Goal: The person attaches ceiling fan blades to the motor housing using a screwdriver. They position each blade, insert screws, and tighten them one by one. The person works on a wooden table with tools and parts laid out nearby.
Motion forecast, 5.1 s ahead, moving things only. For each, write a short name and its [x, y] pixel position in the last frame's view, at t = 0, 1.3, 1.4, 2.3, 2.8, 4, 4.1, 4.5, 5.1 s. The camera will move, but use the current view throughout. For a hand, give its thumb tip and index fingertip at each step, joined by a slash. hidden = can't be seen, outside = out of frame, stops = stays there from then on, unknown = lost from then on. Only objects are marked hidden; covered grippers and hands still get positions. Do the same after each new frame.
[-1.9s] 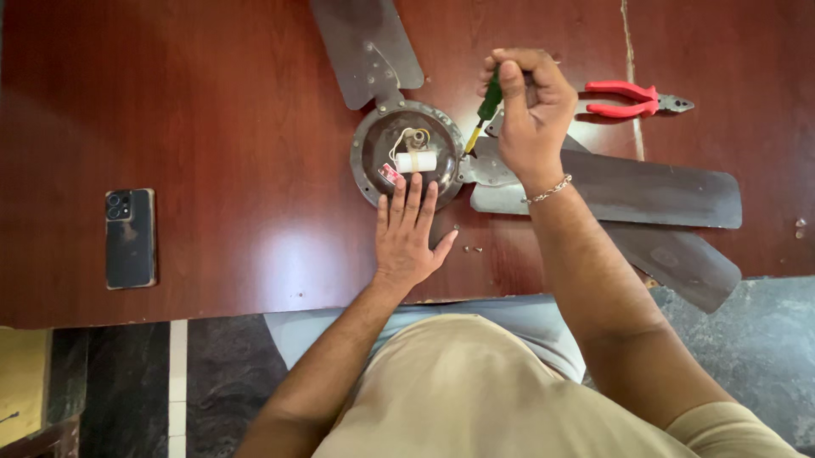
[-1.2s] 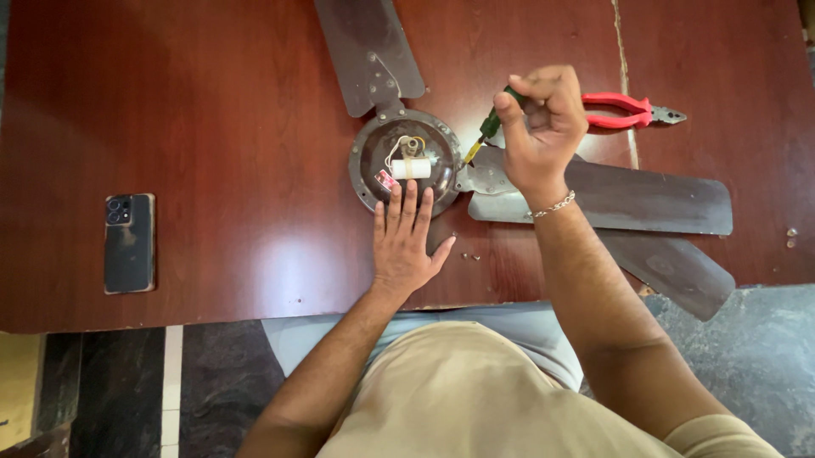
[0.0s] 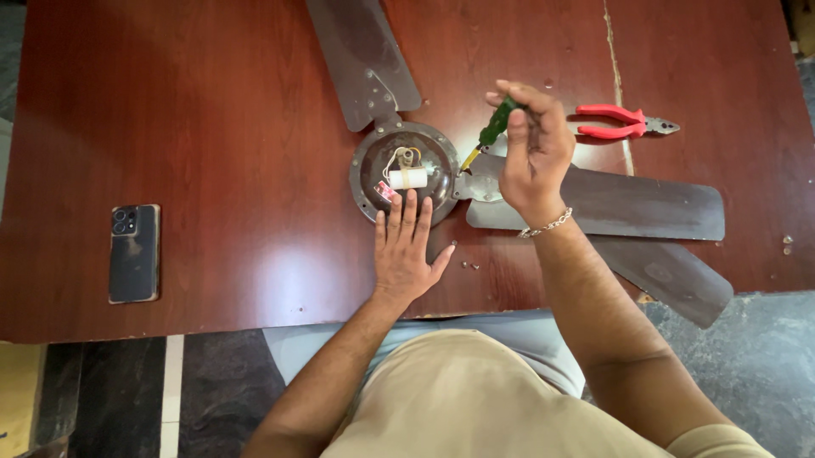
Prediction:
green-handled screwdriver with yellow shaft: [488, 137] [492, 147] [500, 163] [495, 251] stops
grey fan blade: [599, 204] [599, 204] [599, 204] [599, 204] [599, 204] [599, 204] [599, 204] [614, 221] [615, 214]
grey fan blade: [360, 51] [360, 51] [360, 51] [360, 51] [360, 51] [360, 51] [360, 51] [367, 57] [471, 56]
left hand: [451, 247]/[426, 199] [449, 249]/[426, 200] [450, 248]/[425, 200] [441, 245]/[429, 201] [439, 246]/[429, 201] [438, 247]/[427, 200] [437, 249]/[427, 201] [442, 248]/[428, 202] [453, 250]/[386, 207]
right hand: [513, 114]/[514, 99] [509, 140]/[524, 115] [517, 160]/[532, 143] [524, 257]/[533, 248] [464, 184]/[474, 173] [496, 251]/[497, 199] [509, 243]/[508, 160] [529, 222]/[535, 146] [505, 250]/[515, 193]

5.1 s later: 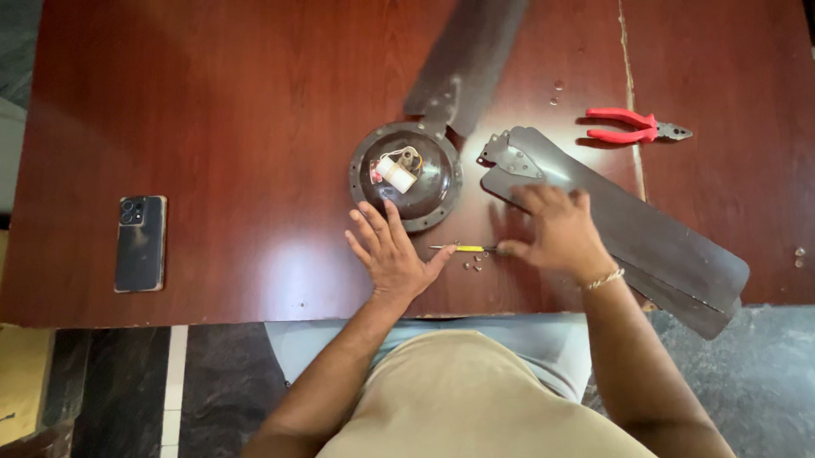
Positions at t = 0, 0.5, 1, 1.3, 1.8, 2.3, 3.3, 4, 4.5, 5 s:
green-handled screwdriver with yellow shaft: [489, 249] [493, 250] [533, 188] [497, 171] [483, 168] [478, 169] [474, 169] [467, 175] [467, 183] [472, 173]
grey fan blade: [474, 51] [595, 159] [610, 251] [568, 236] stops
left hand: [452, 248]/[385, 203] [457, 255]/[403, 198] [455, 246]/[402, 193] [456, 248]/[406, 193] stops
right hand: [505, 249]/[516, 191] [514, 260]/[514, 245] [551, 179]/[604, 146] [510, 171]/[549, 138] [495, 161]/[520, 129] [488, 165]/[511, 136] [483, 165]/[503, 137] [477, 167]/[490, 150] [470, 180]/[486, 165] [497, 160]/[506, 141]

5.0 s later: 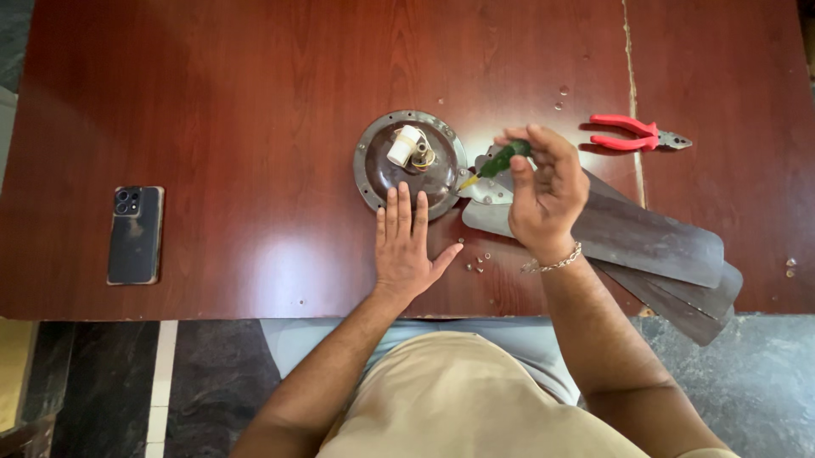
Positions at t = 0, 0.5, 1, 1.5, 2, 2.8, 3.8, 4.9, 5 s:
green-handled screwdriver with yellow shaft: [489, 169] [490, 174] [489, 169] [489, 166] [495, 173] [518, 189] hidden hidden hidden
right hand: [512, 158]/[521, 139] [507, 170]/[520, 154] [511, 147]/[519, 132] [516, 154]/[523, 139] [503, 158]/[531, 143] [502, 191]/[525, 157] [451, 188]/[461, 180] [471, 247]/[463, 235] [478, 245]/[477, 227]

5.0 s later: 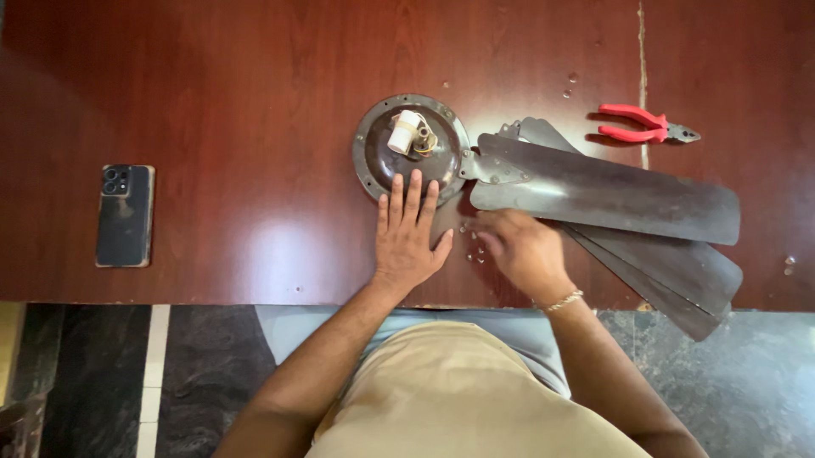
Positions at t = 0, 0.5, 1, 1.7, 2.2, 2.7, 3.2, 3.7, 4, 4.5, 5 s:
green-handled screwdriver with yellow shaft: hidden [519, 245] [542, 138] [504, 133] [502, 132] [503, 133] stops
right hand: [484, 235]/[483, 218] [515, 255]/[519, 230] [543, 146]/[618, 109] [504, 142]/[550, 100] [495, 138]/[539, 98] [498, 141]/[539, 103] [498, 142]/[540, 106] [494, 144]/[535, 111] [498, 144]/[540, 109] [498, 142]/[544, 109] [521, 130]/[543, 111]

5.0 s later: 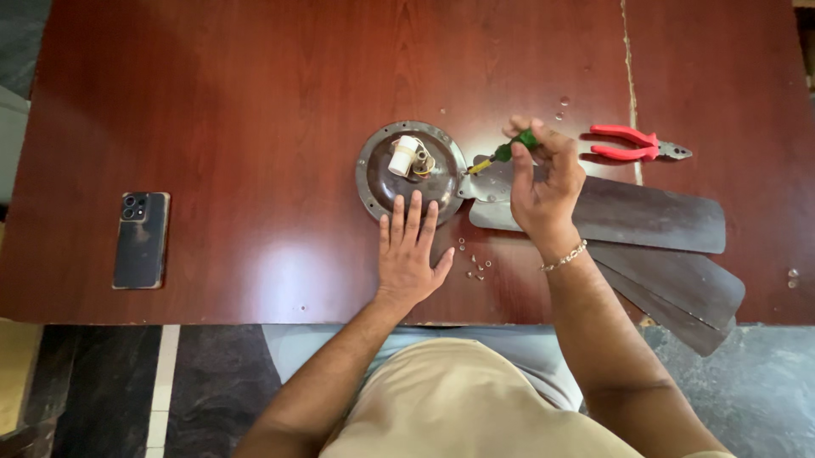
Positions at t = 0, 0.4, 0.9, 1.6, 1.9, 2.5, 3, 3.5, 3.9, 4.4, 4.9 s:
green-handled screwdriver with yellow shaft: [499, 155] [498, 154] [502, 158] [498, 155] [497, 153] [501, 150] [498, 162] [498, 161] [503, 160] [504, 157] [489, 243]
right hand: [514, 147]/[534, 130] [522, 148]/[533, 132] [517, 138]/[536, 123] [515, 136]/[528, 128] [514, 145]/[531, 128] [529, 139]/[535, 125] [509, 161]/[530, 143] [508, 155]/[526, 148] [515, 149]/[533, 147] [514, 148]/[536, 128] [488, 256]/[481, 232]

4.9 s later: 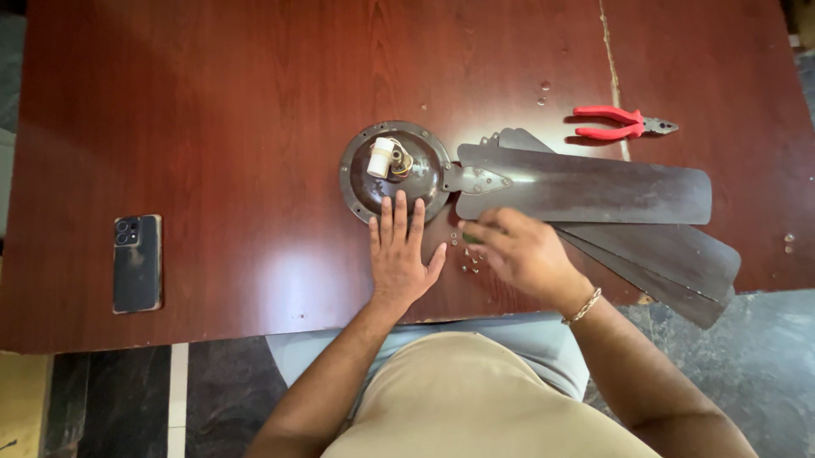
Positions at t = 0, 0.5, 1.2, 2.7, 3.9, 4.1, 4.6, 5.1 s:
green-handled screwdriver with yellow shaft: [476, 238] [528, 242] stops
grey fan blade: [582, 188] [582, 188] [582, 188] [589, 188] [613, 203] stops
left hand: [443, 247]/[418, 200] [442, 248]/[419, 200] [440, 246]/[416, 197] [441, 247]/[417, 199] [433, 235]/[366, 199] [428, 233]/[357, 200] [423, 235]/[353, 204] [418, 235]/[353, 205]
right hand: [478, 251]/[469, 227] [482, 242]/[482, 232] [444, 169]/[445, 161] [497, 241]/[491, 150] [452, 205]/[468, 164] [447, 184]/[473, 146] [442, 177]/[447, 156] [416, 252]/[417, 197]

